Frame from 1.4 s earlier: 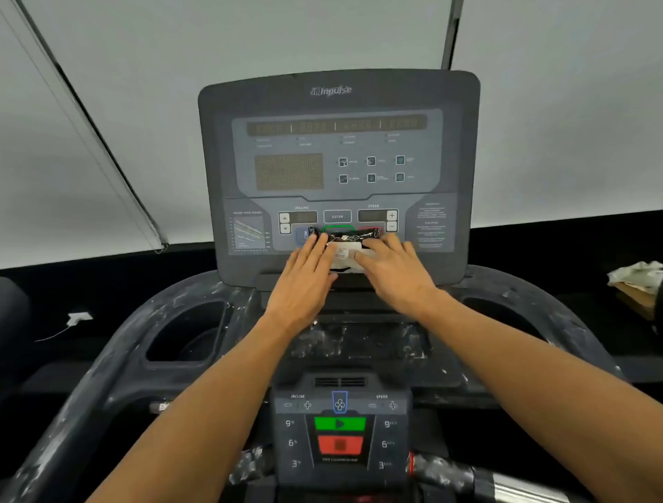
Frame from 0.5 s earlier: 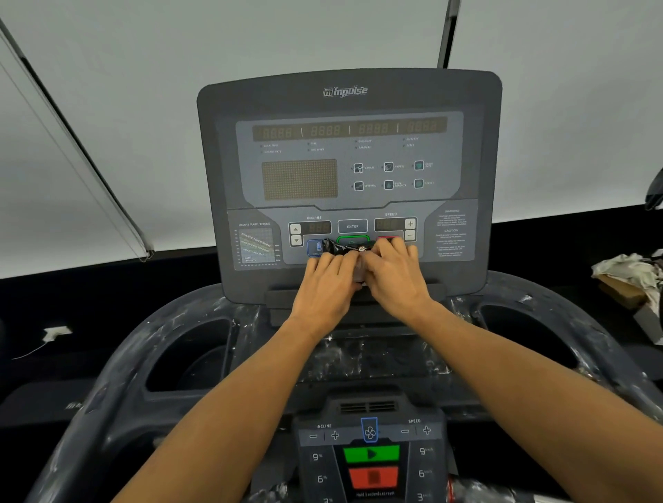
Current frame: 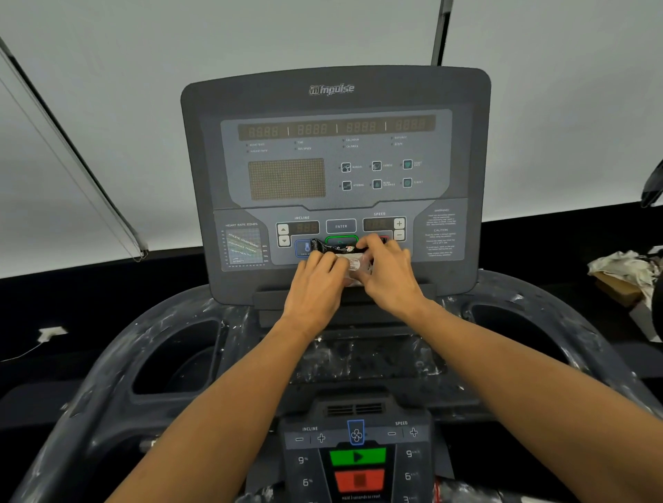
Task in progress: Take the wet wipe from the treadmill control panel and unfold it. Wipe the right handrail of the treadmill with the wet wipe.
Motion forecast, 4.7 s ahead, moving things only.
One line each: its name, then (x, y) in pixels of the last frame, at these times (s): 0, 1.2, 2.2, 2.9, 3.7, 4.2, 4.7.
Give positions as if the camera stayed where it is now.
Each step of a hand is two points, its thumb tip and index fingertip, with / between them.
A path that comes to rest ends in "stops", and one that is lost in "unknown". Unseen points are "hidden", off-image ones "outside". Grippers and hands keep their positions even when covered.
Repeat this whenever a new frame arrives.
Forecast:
white wet wipe: (353, 263) (378, 262) (415, 221) (444, 222) outside hidden hidden
left hand: (339, 283)/(338, 272) (335, 283)/(338, 271) (400, 225)/(396, 224) (437, 231)/(434, 218) outside unknown
right hand: (356, 272)/(356, 248) (397, 258)/(398, 245) (426, 235)/(425, 201) (455, 218)/(465, 213) outside unknown

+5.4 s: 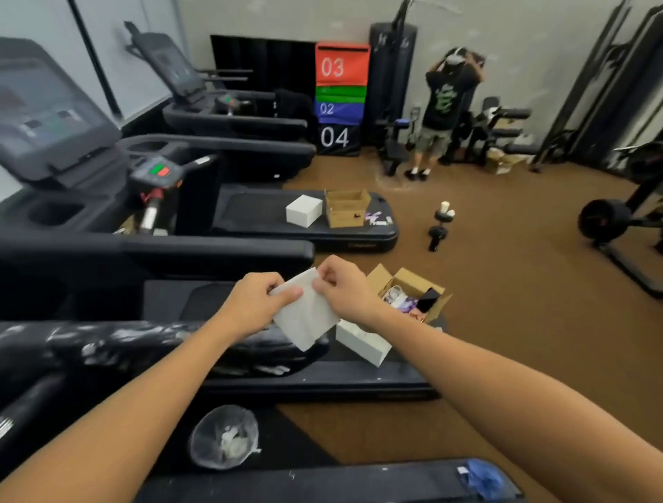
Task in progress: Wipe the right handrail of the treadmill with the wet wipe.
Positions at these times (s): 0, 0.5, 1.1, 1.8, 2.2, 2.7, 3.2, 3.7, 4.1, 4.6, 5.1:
white wet wipe: (306, 311) (295, 338) (279, 335) (273, 334) (276, 333) (286, 324) (274, 330) (203, 325) (178, 326) (276, 335) (268, 340)
left hand: (299, 290)/(277, 303) (267, 324)/(260, 313) (238, 329)/(231, 319) (218, 335)/(200, 321) (220, 337)/(199, 320) (182, 350)/(137, 327) (181, 355)/(135, 326) (179, 351)/(137, 333) (135, 363)/(98, 333) (136, 363)/(115, 338) (126, 370)/(109, 332)
right hand: (318, 281)/(322, 284) (308, 318)/(308, 302) (266, 352)/(295, 324) (273, 348)/(287, 319) (271, 357)/(290, 322) (259, 340)/(259, 326) (274, 341)/(282, 321) (214, 337)/(208, 333) (210, 343)/(182, 327) (307, 338)/(271, 337) (289, 346)/(262, 346)

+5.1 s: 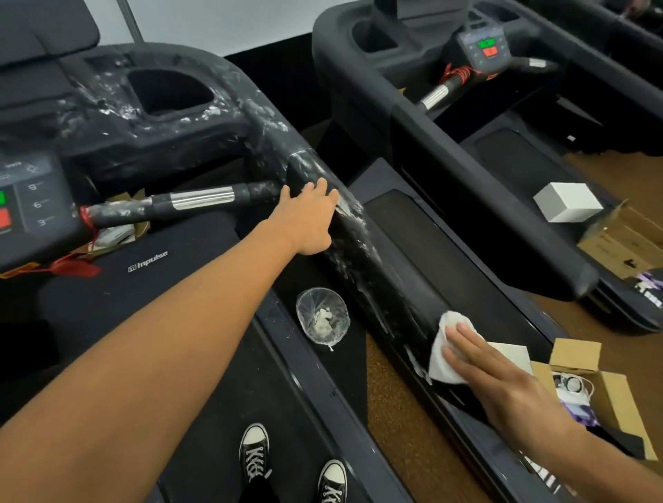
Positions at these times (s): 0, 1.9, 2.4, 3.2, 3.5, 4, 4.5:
white wet wipe: (451, 346) (417, 376) (469, 375) (435, 293) (477, 367) (488, 373) (391, 239)
left hand: (317, 233)/(331, 187) (318, 216)/(326, 197) (320, 215)/(325, 209) (324, 216)/(324, 210) (320, 216)/(328, 196) (311, 208)/(331, 185) (232, 205)/(227, 189)
right hand: (467, 381)/(439, 345) (447, 382)/(411, 360) (497, 445)/(467, 396) (410, 317)/(415, 270) (486, 397)/(488, 338) (484, 411)/(484, 343) (369, 269)/(368, 220)

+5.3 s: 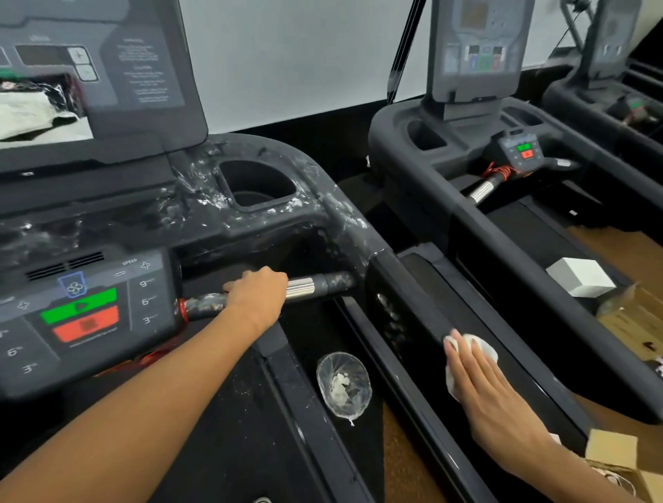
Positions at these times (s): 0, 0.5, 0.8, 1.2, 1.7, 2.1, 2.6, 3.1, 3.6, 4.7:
white wet wipe: (470, 358) (379, 281) (373, 323) (406, 350) (423, 311) (467, 336) (368, 211) (395, 278) (364, 265) (382, 252)
right hand: (485, 398)/(451, 346) (391, 333)/(374, 305) (405, 351)/(391, 336) (429, 392)/(394, 375) (447, 347)/(415, 314) (437, 356)/(445, 316) (342, 225)/(351, 209) (400, 269)/(395, 267) (368, 269)/(368, 272) (387, 251)/(390, 249)

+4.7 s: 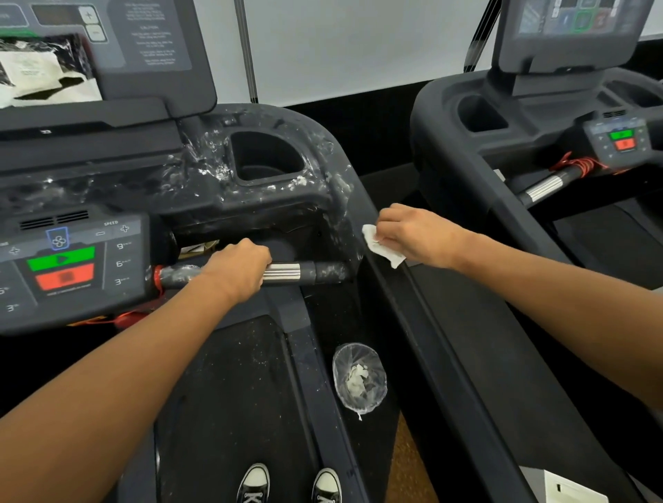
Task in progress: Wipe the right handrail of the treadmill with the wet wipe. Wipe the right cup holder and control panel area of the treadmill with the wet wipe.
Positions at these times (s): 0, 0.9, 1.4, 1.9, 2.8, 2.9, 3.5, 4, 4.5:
white wet wipe: (381, 246) (347, 252) (325, 195) (354, 256) (318, 142) (335, 178) (322, 127) (346, 172) (225, 110)
left hand: (254, 274)/(260, 268) (264, 277)/(272, 258) (262, 280)/(270, 256) (213, 200)/(210, 167) (221, 207)/(221, 167) (221, 206)/(222, 166) (221, 208)/(223, 164) (220, 210)/(222, 162) (220, 209)/(214, 148)
right hand: (388, 246)/(391, 244) (368, 252)/(360, 258) (343, 194)/(327, 188) (370, 272)/(356, 269) (311, 158)/(308, 165) (323, 195)/(318, 190) (310, 140)/(326, 124) (316, 195)/(330, 163) (201, 131)/(201, 124)

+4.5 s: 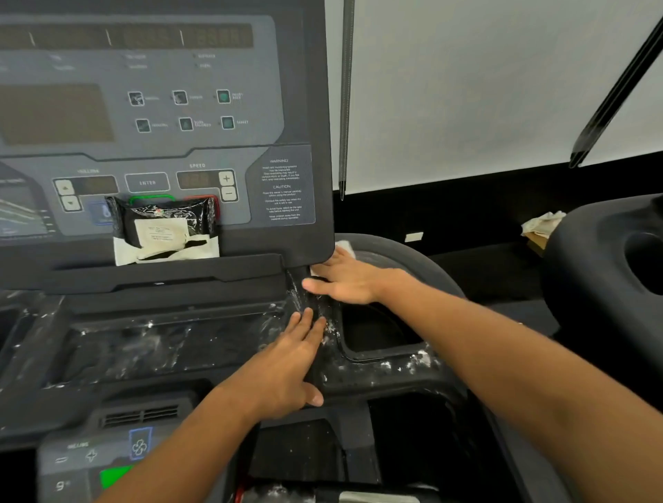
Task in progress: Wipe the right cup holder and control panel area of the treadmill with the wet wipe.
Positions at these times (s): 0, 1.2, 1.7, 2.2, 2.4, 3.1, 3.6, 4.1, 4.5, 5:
white wet wipe: (338, 253) (338, 240) (328, 374) (319, 277) (329, 355) (322, 299) (316, 304) (343, 352) (389, 354) (431, 321)
left hand: (322, 393)/(323, 308) (322, 394)/(320, 307) (280, 391)/(249, 319) (260, 386)/(229, 336) (258, 386)/(230, 337) (260, 386)/(232, 332) (258, 385)/(233, 327) (261, 386)/(239, 340) (261, 383)/(242, 335) (260, 381)/(240, 322)
right hand: (310, 281)/(308, 262) (291, 279)/(288, 254) (296, 423)/(312, 356) (279, 302)/(307, 266) (302, 396)/(314, 340) (335, 307)/(329, 294) (338, 336)/(318, 305) (379, 411)/(358, 361) (396, 411)/(378, 361) (450, 337)/(431, 331)

